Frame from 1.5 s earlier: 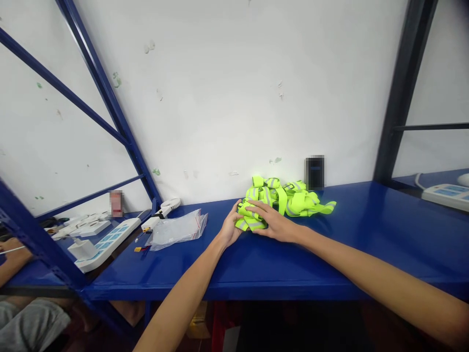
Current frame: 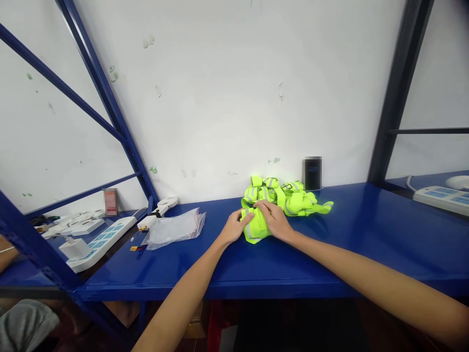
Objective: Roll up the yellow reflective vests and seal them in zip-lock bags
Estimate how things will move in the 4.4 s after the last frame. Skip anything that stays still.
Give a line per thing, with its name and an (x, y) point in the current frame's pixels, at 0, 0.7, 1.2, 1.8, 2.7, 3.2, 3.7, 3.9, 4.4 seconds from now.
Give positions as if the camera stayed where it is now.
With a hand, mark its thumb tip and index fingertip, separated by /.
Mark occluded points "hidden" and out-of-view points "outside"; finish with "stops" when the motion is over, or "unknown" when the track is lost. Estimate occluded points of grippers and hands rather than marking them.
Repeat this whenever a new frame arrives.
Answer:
yellow reflective vest: (254, 225) (251, 226) (251, 223) (247, 216) (252, 222) (250, 217) (247, 224) (248, 227) (245, 231)
clear zip-lock bag: (174, 228) (174, 228) (174, 228) (196, 214) (218, 216) (223, 218) (231, 223) stops
left hand: (254, 214)/(255, 217) (249, 212)/(244, 220) (216, 203)/(217, 203) (205, 212)/(207, 206) (239, 210)/(246, 212) (250, 230)/(245, 204) (248, 235)/(247, 222) (248, 236)/(245, 223) (247, 243)/(250, 221)
right hand: (259, 204)/(254, 210) (250, 241)/(243, 206) (249, 232)/(249, 213) (246, 227)/(248, 205) (256, 227)/(242, 215) (252, 224)/(244, 209) (253, 232)/(246, 218) (258, 235)/(247, 220) (256, 234)/(248, 223)

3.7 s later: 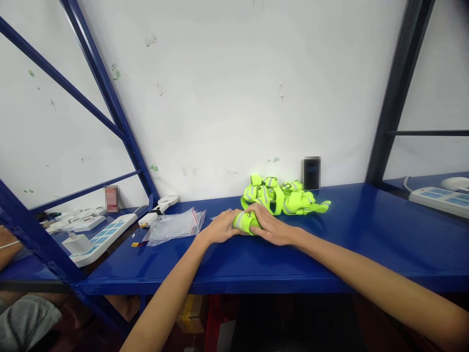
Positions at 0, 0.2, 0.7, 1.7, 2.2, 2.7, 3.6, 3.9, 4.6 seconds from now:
yellow reflective vest: (246, 222) (247, 225) (245, 229) (241, 223) (242, 223) (238, 237) (234, 240) stops
clear zip-lock bag: (231, 220) (230, 219) (233, 220) (239, 223) (250, 226) (246, 234) (242, 237) stops
left hand: (248, 233)/(247, 219) (247, 234)/(245, 221) (247, 240)/(250, 219) (252, 229)/(254, 212) (242, 205)/(246, 198) (246, 213)/(236, 212) (252, 207)/(249, 215) (250, 206)/(247, 214) (252, 211)/(245, 218)
right hand: (252, 229)/(245, 216) (258, 232)/(247, 218) (255, 232)/(247, 220) (249, 225)/(242, 222) (260, 213)/(262, 220) (254, 212)/(263, 221) (253, 222)/(257, 225) stops

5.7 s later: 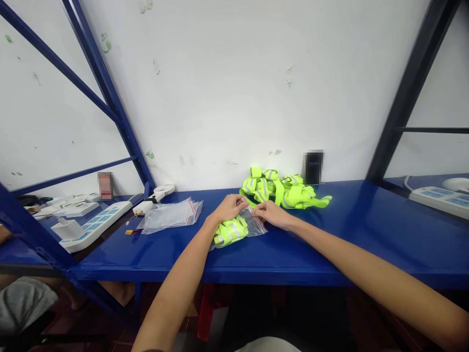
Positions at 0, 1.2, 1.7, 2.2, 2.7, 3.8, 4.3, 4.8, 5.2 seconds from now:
yellow reflective vest: (231, 232) (235, 229) (235, 230) (238, 230) (224, 202) (212, 187) stops
clear zip-lock bag: (238, 228) (238, 226) (239, 226) (241, 227) (226, 200) (215, 187) stops
yellow reflective vest: (263, 185) (263, 185) (263, 185) (263, 185) (263, 185) (256, 192) (257, 198) stops
clear zip-lock bag: (171, 215) (171, 215) (171, 215) (171, 215) (171, 215) (182, 217) stops
left hand: (250, 203)/(245, 209) (244, 193)/(242, 203) (246, 193)/(242, 204) (250, 196)/(246, 206) (197, 173)/(200, 167) (221, 201)/(216, 195) (248, 198)/(242, 184) (242, 190)/(231, 184) (238, 187)/(233, 181)
right hand: (252, 213)/(256, 221) (250, 204)/(261, 217) (249, 205)/(261, 216) (250, 202)/(257, 212) (237, 176)/(239, 188) (257, 194)/(253, 185) (257, 203)/(251, 191) (267, 188)/(263, 172) (256, 173)/(249, 169)

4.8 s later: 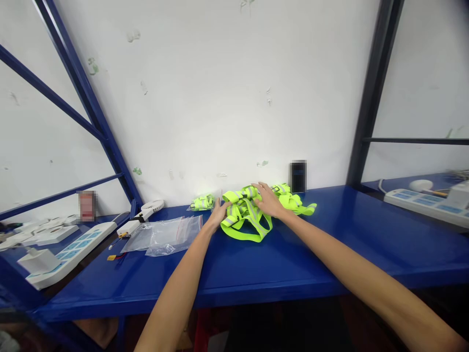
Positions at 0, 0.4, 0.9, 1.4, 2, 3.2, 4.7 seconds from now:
yellow reflective vest: (245, 212) (247, 212) (257, 161) (247, 257) (244, 264) (256, 259) hidden
left hand: (233, 204)/(222, 198) (229, 201)/(223, 195) (244, 206)/(249, 207) (216, 198)/(223, 193) (233, 211)/(232, 205) (236, 215)/(237, 203) unknown
right hand: (257, 200)/(252, 184) (245, 186)/(238, 183) (271, 122)/(264, 111) (250, 200)/(244, 192) (248, 197)/(243, 201) unknown

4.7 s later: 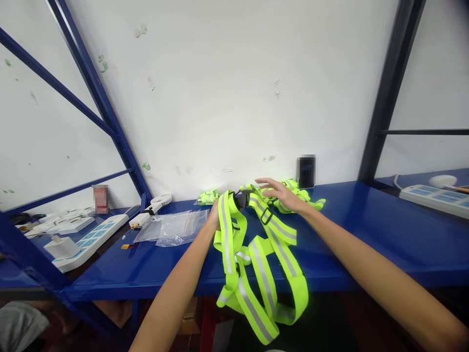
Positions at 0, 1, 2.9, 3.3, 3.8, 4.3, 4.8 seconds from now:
yellow reflective vest: hidden (259, 261) (236, 247) (256, 255) (257, 248) (267, 231) (256, 253)
right hand: (262, 192)/(254, 184) (251, 205)/(247, 182) (249, 180)/(242, 188) (256, 193)/(251, 187) (260, 175)/(261, 168) (268, 147)/(266, 153) (261, 179)/(262, 182)

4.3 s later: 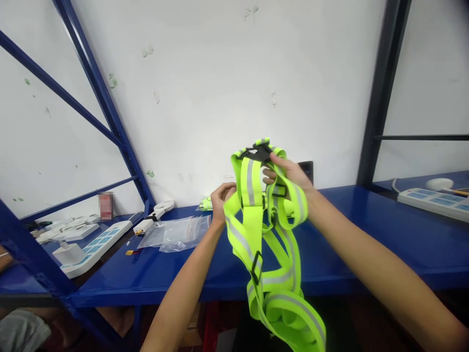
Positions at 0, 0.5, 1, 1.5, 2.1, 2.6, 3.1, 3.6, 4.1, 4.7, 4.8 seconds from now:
yellow reflective vest: (268, 235) (259, 257) (263, 263) (259, 267) (264, 264) (266, 266) (261, 268) stops
left hand: (231, 186)/(234, 185) (233, 204)/(239, 204) (247, 201)/(249, 201) (240, 208)/(237, 205) (244, 215)/(245, 204) (240, 204)/(241, 203) (241, 207)/(242, 207) (239, 202)/(243, 211) (240, 208)/(251, 212) (240, 211)/(242, 205) (242, 212)/(240, 202)
right hand: (268, 155)/(266, 161) (262, 185)/(263, 188) (255, 191)/(257, 183) (255, 213)/(255, 209) (259, 196)/(255, 191) (259, 194)/(265, 205) (255, 200)/(253, 202) (252, 208)/(249, 198) (258, 206)/(250, 206) (251, 212)/(253, 197) (252, 210)/(254, 196)

